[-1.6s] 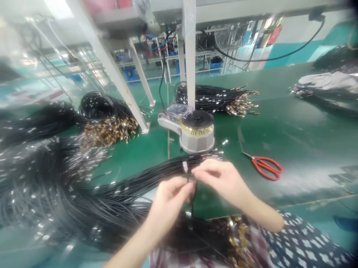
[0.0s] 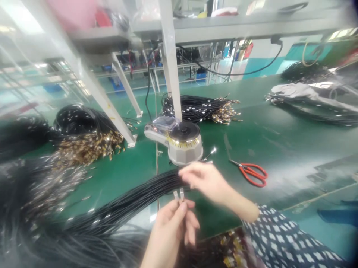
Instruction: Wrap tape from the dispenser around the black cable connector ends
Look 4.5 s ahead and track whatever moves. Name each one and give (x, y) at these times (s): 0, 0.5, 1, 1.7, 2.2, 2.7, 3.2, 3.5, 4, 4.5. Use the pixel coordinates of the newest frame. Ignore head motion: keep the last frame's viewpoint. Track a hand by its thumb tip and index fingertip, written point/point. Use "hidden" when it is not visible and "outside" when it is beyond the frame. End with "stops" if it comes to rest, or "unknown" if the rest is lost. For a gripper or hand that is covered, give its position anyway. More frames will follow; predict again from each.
black cable with silver connector: (177, 199) (174, 197) (173, 199) (180, 207) (181, 209) (182, 212) (179, 206) (180, 205) (177, 202) (175, 203)
black cable with silver connector: (182, 198) (180, 196) (180, 198) (186, 205) (188, 206) (188, 208) (187, 205) (186, 206) stops
small piece of yellow tape: hidden (198, 137) (201, 135) (191, 192) (189, 204) (189, 205) (187, 202) (186, 206) (184, 205) (184, 204)
left hand: (189, 200)/(194, 208) (188, 199)/(192, 205) (186, 200)/(192, 206) (190, 208)/(188, 199) (191, 210)/(190, 200) (193, 212)/(190, 200) (189, 208)/(188, 205) (191, 212)/(184, 213) (188, 208)/(186, 215) (187, 211)/(184, 218)
right hand: (185, 171)/(184, 174) (196, 137)/(198, 142) (192, 143)/(200, 139) (192, 206)/(196, 208) (191, 207)/(196, 210) (193, 206)/(197, 211) (191, 205)/(195, 211) (191, 205)/(194, 210) (186, 203)/(189, 208) (184, 204)/(187, 206)

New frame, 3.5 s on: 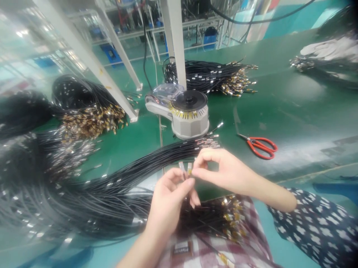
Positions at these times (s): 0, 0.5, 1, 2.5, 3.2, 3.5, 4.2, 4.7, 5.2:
black cable with silver connector: (183, 172) (181, 169) (179, 170) (188, 185) (188, 184) (186, 184) (185, 201) hidden hidden
black cable with silver connector: (190, 173) (188, 173) (188, 173) (191, 173) (190, 171) (188, 173) (187, 175) (190, 190) (191, 182)
small piece of yellow tape: (190, 173) (188, 172) (188, 171) (191, 172) (190, 170) (189, 171) (188, 172) (189, 187) (201, 183)
left hand: (195, 178)/(188, 179) (192, 174)/(190, 181) (191, 177)/(188, 183) (193, 182)/(189, 166) (190, 180)/(190, 166) (191, 178)/(186, 179) (190, 178)/(187, 180) (192, 192)/(193, 200) (193, 181)/(195, 189)
right hand: (195, 172)/(198, 176) (190, 170)/(193, 175) (188, 172)/(190, 173) (196, 174)/(195, 163) (195, 171)/(193, 161) (195, 170)/(193, 160) (191, 173)/(188, 171) (188, 185)/(189, 184) (190, 178)/(193, 183)

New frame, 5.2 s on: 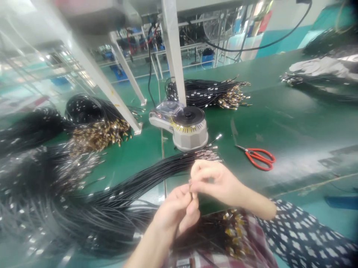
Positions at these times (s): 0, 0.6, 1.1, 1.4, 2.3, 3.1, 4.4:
black cable with silver connector: (191, 194) (211, 193) (224, 203) hidden hidden hidden hidden
small piece of yellow tape: (201, 195) (212, 191) hidden hidden hidden hidden hidden
bunch of black cables with silver connectors: (148, 177) (148, 177) (148, 177) (164, 168) (163, 168) (162, 175) (130, 168)
left hand: (193, 193)/(195, 200) (211, 192)/(209, 196) (233, 235)/(225, 220) (166, 172)/(161, 154) (156, 173)/(152, 175) (177, 146)/(183, 149) (146, 145)/(152, 138)
right hand: (190, 190)/(193, 195) (215, 184)/(217, 190) (218, 187)/(211, 186) (231, 247)/(221, 249) (180, 174)/(179, 157) (172, 173)/(167, 164) (144, 151)/(147, 154)

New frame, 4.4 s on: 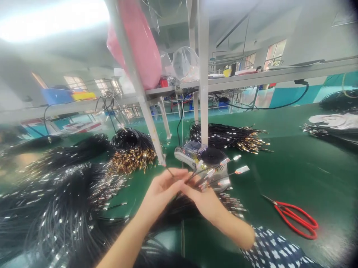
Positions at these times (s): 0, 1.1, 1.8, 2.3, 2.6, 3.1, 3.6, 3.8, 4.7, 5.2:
bunch of black cables with silver connectors: (182, 195) (175, 210) (195, 201) (185, 203) (177, 208) (178, 213) (168, 223) (180, 222) (182, 218) (184, 220)
left hand: (183, 178)/(187, 173) (176, 169)/(179, 171) (201, 196)/(200, 191) (186, 182)/(185, 187) (174, 177)/(176, 178) (150, 170)/(152, 189) (155, 170)/(152, 187) (181, 178)/(181, 189) (188, 194)/(186, 191) (179, 185)/(179, 195)
right hand: (180, 183)/(181, 186) (180, 218)/(184, 226) (182, 211)/(189, 202) (188, 197)/(190, 199) (186, 198)/(189, 207) (198, 193)/(197, 213) (178, 207)/(190, 227) (174, 220)/(184, 221) (188, 219)/(189, 214) (187, 216)/(193, 211)

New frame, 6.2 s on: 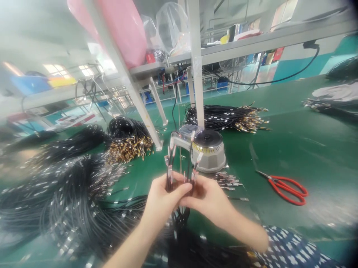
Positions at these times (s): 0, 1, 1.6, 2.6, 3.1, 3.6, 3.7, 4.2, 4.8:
bunch of black cables with silver connectors: (180, 203) (169, 206) (180, 200) (113, 165) (157, 190) (192, 210) (198, 214) (211, 209) (205, 211)
left hand: (190, 184)/(184, 185) (173, 167)/(177, 174) (197, 183)/(193, 185) (129, 140)/(132, 148) unknown
right hand: (178, 202)/(180, 189) (185, 188)/(186, 196) (181, 196)/(194, 191) (160, 213)/(164, 207) outside/(176, 263) outside/(192, 267) (222, 243)/(210, 240) (213, 156)/(203, 143) (210, 164)/(206, 166)

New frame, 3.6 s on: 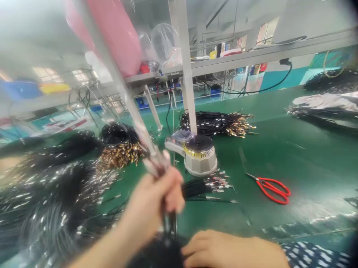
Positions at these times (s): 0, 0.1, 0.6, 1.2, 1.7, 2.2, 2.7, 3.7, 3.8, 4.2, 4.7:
bunch of black cables with silver connectors: (182, 212) (188, 215) (200, 211) (195, 213) (171, 216) (183, 223) (183, 222) (179, 205) stops
small piece of yellow tape: hidden hidden hidden hidden hidden hidden hidden (203, 152) (205, 150) (203, 144) (202, 144)
right hand: outside (212, 244)/(200, 242) (202, 159)/(194, 147) (200, 167)/(197, 169) (200, 183)/(198, 187) (195, 184)/(193, 190) (190, 183)/(190, 188) (202, 152)/(203, 154) (199, 152)/(204, 154) (202, 149)/(207, 147) (195, 151)/(201, 146)

